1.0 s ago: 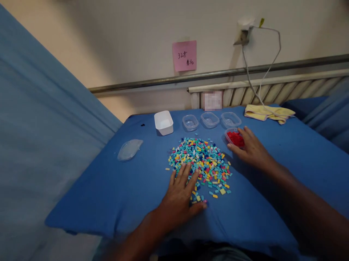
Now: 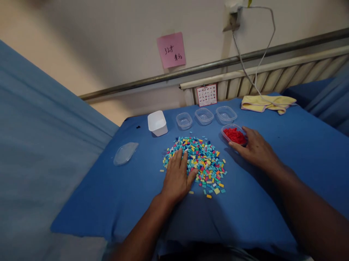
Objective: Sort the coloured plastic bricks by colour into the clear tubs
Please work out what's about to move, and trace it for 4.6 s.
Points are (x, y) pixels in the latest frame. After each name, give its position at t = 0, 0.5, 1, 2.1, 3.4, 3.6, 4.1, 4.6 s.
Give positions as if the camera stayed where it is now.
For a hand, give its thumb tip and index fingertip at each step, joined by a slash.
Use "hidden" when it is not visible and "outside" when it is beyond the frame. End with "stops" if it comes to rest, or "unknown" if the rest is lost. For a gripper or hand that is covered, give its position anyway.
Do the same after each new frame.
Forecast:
clear tub of red bricks: (234, 136) (234, 135) (236, 135) (245, 125) (251, 117) stops
clear plastic tub: (226, 115) (226, 115) (226, 115) (226, 115) (225, 122) (222, 126) (213, 129) (213, 129)
pile of mixed coloured bricks: (196, 162) (192, 159) (194, 158) (191, 160) (191, 160) (191, 160) (188, 163) (189, 163)
left hand: (196, 169)/(186, 152) (229, 192)/(231, 177) (201, 178)/(196, 157) (157, 135)/(166, 137) (163, 136)/(170, 140) (164, 136)/(170, 140) (182, 146)/(186, 139) (160, 135)/(173, 138)
right hand: (230, 142)/(239, 127) (231, 143)/(241, 128) (232, 142)/(243, 128) (242, 130)/(255, 122) (229, 129)/(229, 127) (229, 132)/(229, 129) (197, 161)/(193, 147) (204, 137)/(199, 135)

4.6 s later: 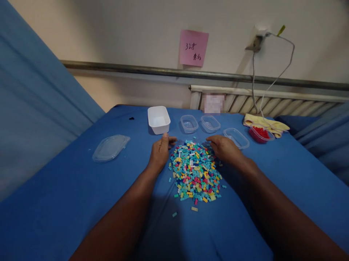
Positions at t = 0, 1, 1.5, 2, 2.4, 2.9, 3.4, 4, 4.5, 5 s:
left hand: (168, 133)/(177, 140) (174, 134)/(178, 143) (174, 135)/(179, 144) (175, 136)/(180, 144) (176, 136)/(179, 144) (177, 136)/(179, 144) (176, 136)/(179, 144) (174, 135)/(179, 143) stops
right hand: (211, 145)/(204, 142) (226, 135)/(221, 132) (202, 146)/(193, 143) (206, 150)/(201, 149) (209, 147)/(207, 147) (245, 137)/(241, 138) (197, 176)/(188, 159) (180, 164)/(178, 148) (180, 184)/(183, 159) (192, 162)/(190, 147)

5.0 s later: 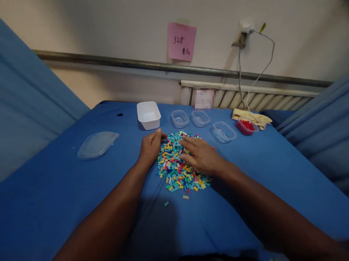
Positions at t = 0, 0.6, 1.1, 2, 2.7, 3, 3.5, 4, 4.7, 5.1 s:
right hand: (181, 156)/(180, 141) (212, 147)/(207, 146) (219, 155)/(212, 152) (217, 159)/(210, 155) (218, 161)/(213, 160) (218, 163)/(214, 161) (219, 166)/(217, 165) (218, 165)/(213, 168) (222, 166)/(216, 166) (233, 132)/(234, 127)

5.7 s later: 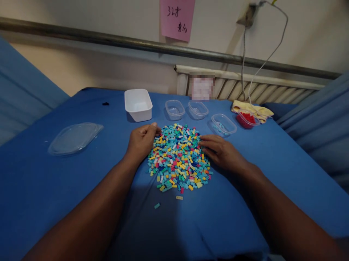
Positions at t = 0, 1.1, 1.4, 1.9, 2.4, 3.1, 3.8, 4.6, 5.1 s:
right hand: (205, 149)/(199, 145) (210, 148)/(204, 147) (212, 147)/(207, 144) (225, 128)/(221, 126) (205, 146)/(197, 145) (207, 147)/(199, 145) (206, 145)/(201, 144) (204, 145)/(203, 147) (206, 144)/(206, 142)

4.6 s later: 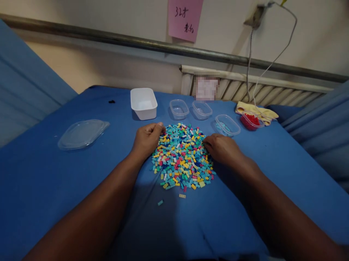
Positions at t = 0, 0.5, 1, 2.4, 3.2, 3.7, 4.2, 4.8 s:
right hand: (207, 144)/(206, 147) (210, 143)/(209, 142) (234, 128)/(232, 122) (206, 154)/(203, 154) (233, 126)/(231, 122) (201, 153)/(197, 153) (212, 155)/(206, 156) (215, 153)/(209, 151)

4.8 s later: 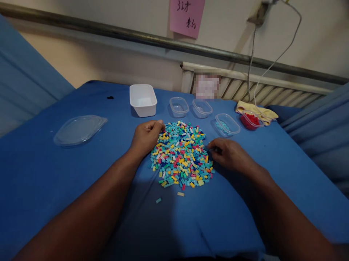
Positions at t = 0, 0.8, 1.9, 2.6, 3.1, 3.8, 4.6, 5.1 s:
right hand: (215, 152)/(209, 150) (209, 151)/(203, 150) (209, 152)/(204, 152) (206, 152)/(205, 154) (214, 144)/(210, 140) (207, 151)/(202, 149) (232, 130)/(230, 127) (218, 153)/(215, 154)

